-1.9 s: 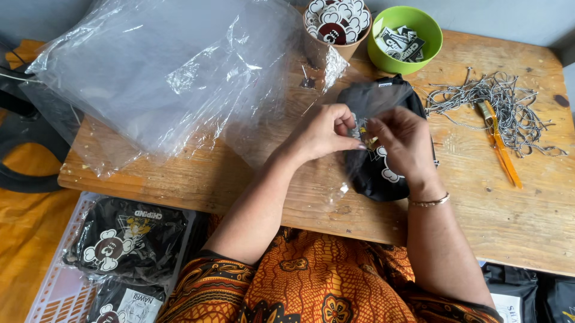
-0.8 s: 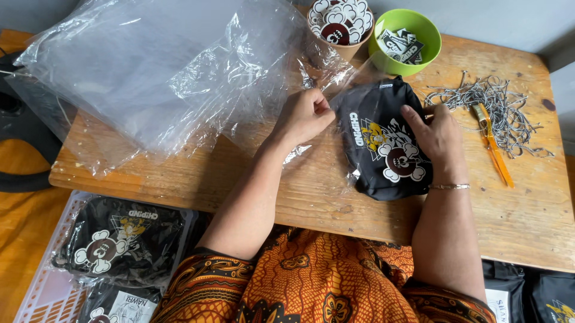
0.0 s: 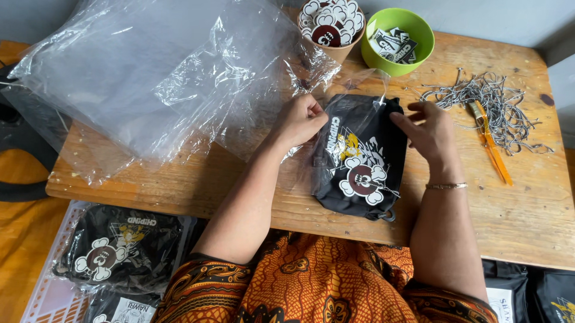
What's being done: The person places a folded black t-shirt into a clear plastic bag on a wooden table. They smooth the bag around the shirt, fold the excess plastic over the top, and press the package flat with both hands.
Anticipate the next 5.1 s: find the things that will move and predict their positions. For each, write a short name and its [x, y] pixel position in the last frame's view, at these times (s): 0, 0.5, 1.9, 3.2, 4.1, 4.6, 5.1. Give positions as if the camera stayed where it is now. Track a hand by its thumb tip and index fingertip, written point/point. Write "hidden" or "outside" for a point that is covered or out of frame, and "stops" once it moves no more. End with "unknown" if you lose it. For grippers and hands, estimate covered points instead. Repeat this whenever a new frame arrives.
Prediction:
black printed fabric item with skull tag: [361, 154] [361, 154] [420, 153] [407, 151] [375, 137] [381, 132] [374, 128]
left hand: [323, 117]/[320, 117] [327, 120]/[323, 120] [352, 136]/[350, 101] [353, 134]/[382, 96] [374, 126]/[357, 89] [373, 135]/[354, 88] [343, 135]/[336, 130]
right hand: [393, 115]/[411, 109] [379, 113]/[390, 107] [451, 123]/[452, 107] [436, 120]/[440, 101] [406, 118]/[417, 100] [413, 113]/[428, 95] [407, 112]/[428, 95]

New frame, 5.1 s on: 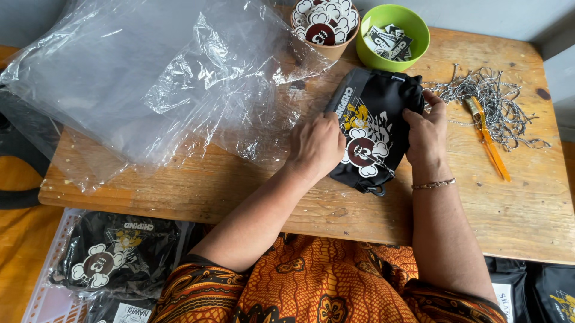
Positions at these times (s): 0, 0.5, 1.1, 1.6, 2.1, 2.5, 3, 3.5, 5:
black printed fabric item with skull tag: [370, 127] [353, 132] [339, 138] [330, 141] [321, 145] [320, 145] [318, 144] [318, 145] [366, 147]
clear plastic bag: [296, 115] [296, 117] [294, 119] [290, 122] [289, 124] [291, 125] [290, 126] [289, 127] [308, 132]
left hand: [339, 135]/[332, 131] [350, 129]/[344, 132] [350, 134]/[348, 132] [371, 113]/[347, 86] [383, 164]/[369, 88] [361, 154]/[374, 83] [359, 155]/[375, 94] [361, 166]/[379, 94] [381, 164]/[368, 115]
right hand: [403, 110]/[423, 93] [388, 118]/[393, 101] [392, 111]/[386, 108] [379, 117]/[377, 106] [375, 118]/[371, 110] [353, 135]/[354, 116] [348, 134]/[345, 127] [364, 135]/[356, 133] [404, 133]/[404, 132]

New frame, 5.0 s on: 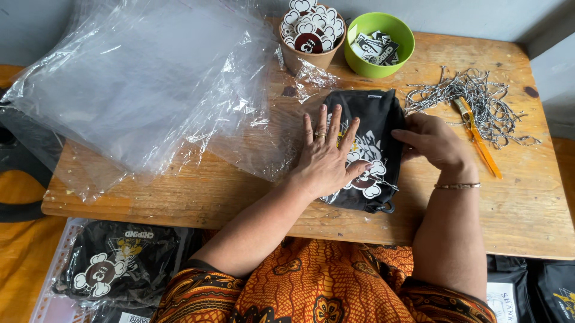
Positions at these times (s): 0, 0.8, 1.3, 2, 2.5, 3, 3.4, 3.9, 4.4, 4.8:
black printed fabric item with skull tag: [358, 149] [356, 141] [352, 139] [332, 126] [318, 128] [308, 129] [350, 139] [380, 146] [362, 146] [342, 141]
clear plastic bag: [301, 136] [302, 132] [300, 129] [299, 125] [292, 126] [293, 126] [313, 132] [336, 136] [328, 135] [325, 134]
left hand: [371, 164]/[357, 118] [369, 172]/[355, 163] [369, 167]/[356, 169] [381, 171]/[379, 137] [370, 164]/[355, 154] [344, 161]/[347, 145] [394, 174]/[388, 128] [391, 170]/[375, 127] stops
right hand: [394, 134]/[395, 132] [391, 122]/[392, 114] [389, 121]/[390, 114] [385, 119]/[380, 110] [364, 135]/[363, 127] [365, 141]/[362, 120] [401, 145]/[406, 128] [425, 137]/[425, 139] [406, 145]/[400, 144] [383, 149]/[382, 150]

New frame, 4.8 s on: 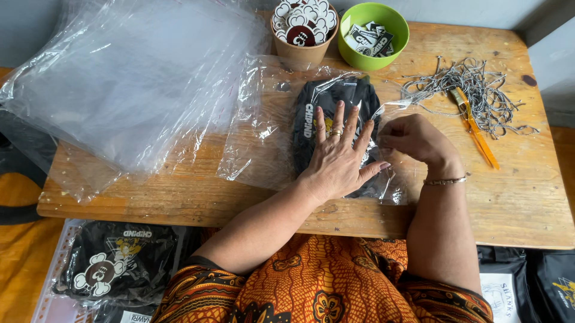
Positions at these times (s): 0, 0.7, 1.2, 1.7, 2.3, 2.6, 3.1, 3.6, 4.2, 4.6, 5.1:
black printed fabric item with skull tag: [337, 135] [304, 132] [294, 133] [296, 127] [287, 123] [288, 122] [274, 119] [268, 118] [278, 119] stops
clear plastic bag: [319, 128] [312, 129] [313, 129] [313, 127] [314, 125] [315, 125] [308, 124] [306, 124] [306, 123] [314, 124] [332, 127]
left hand: [389, 165]/[372, 122] [387, 161]/[369, 119] [387, 153]/[366, 107] [388, 152]/[368, 107] [389, 157]/[368, 109] [389, 157]/[370, 109] [388, 156]/[369, 103] [378, 141]/[346, 100] [380, 142]/[353, 97] [362, 128]/[346, 101] [367, 139]/[349, 100]
right hand: [378, 142]/[378, 143] [361, 149]/[355, 149] [360, 141]/[352, 139] [343, 143]/[349, 143] [347, 154]/[347, 154] [345, 145]/[352, 147] [347, 149]/[343, 141] [339, 154]/[336, 149] [357, 158]/[349, 153] [376, 113]/[372, 106] [433, 85]/[419, 92]

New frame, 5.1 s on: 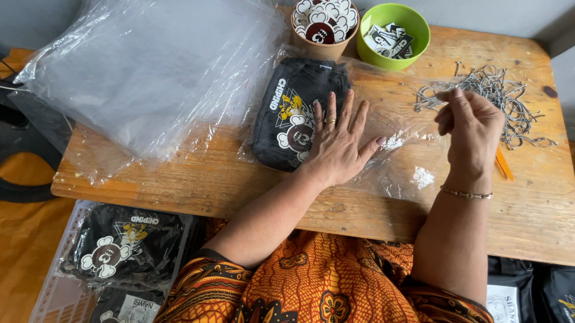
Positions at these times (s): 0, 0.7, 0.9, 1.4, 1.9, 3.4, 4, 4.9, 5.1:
left hand: [381, 140]/[364, 100] [381, 149]/[361, 114] [379, 152]/[362, 115] [383, 154]/[370, 115] [383, 142]/[374, 104] [353, 111]/[362, 90] [358, 116]/[357, 90] [365, 108]/[361, 85] [371, 103]/[361, 82]
right hand: [453, 89]/[438, 95] [443, 96]/[446, 111] [457, 92]/[458, 105] [389, 128]/[395, 121] [324, 110]/[344, 83] [352, 116]/[362, 88] [383, 102]/[391, 88] [368, 116]/[374, 106] [351, 132]/[354, 126]

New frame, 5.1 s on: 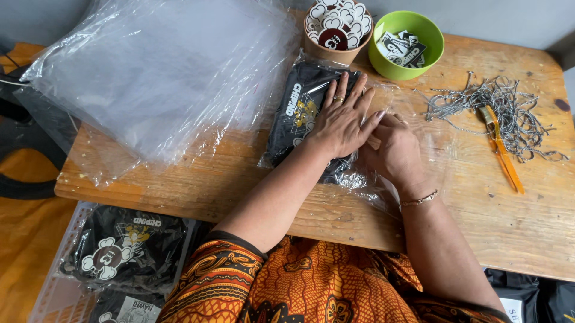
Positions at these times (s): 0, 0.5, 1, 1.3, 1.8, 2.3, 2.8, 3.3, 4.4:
left hand: [382, 112]/[372, 91] [390, 113]/[375, 90] [387, 113]/[371, 104] [377, 122]/[371, 101] [371, 125]/[372, 101] [376, 120]/[371, 99] [382, 107]/[377, 81] [381, 115]/[375, 87] [369, 116]/[374, 88]
right hand: [359, 140]/[363, 134] [358, 147]/[367, 140] [365, 144]/[369, 129] [416, 123]/[419, 115] [394, 122]/[404, 107] [334, 202]/[345, 162] [367, 191]/[360, 179] [382, 195]/[397, 163] [361, 160]/[382, 130]

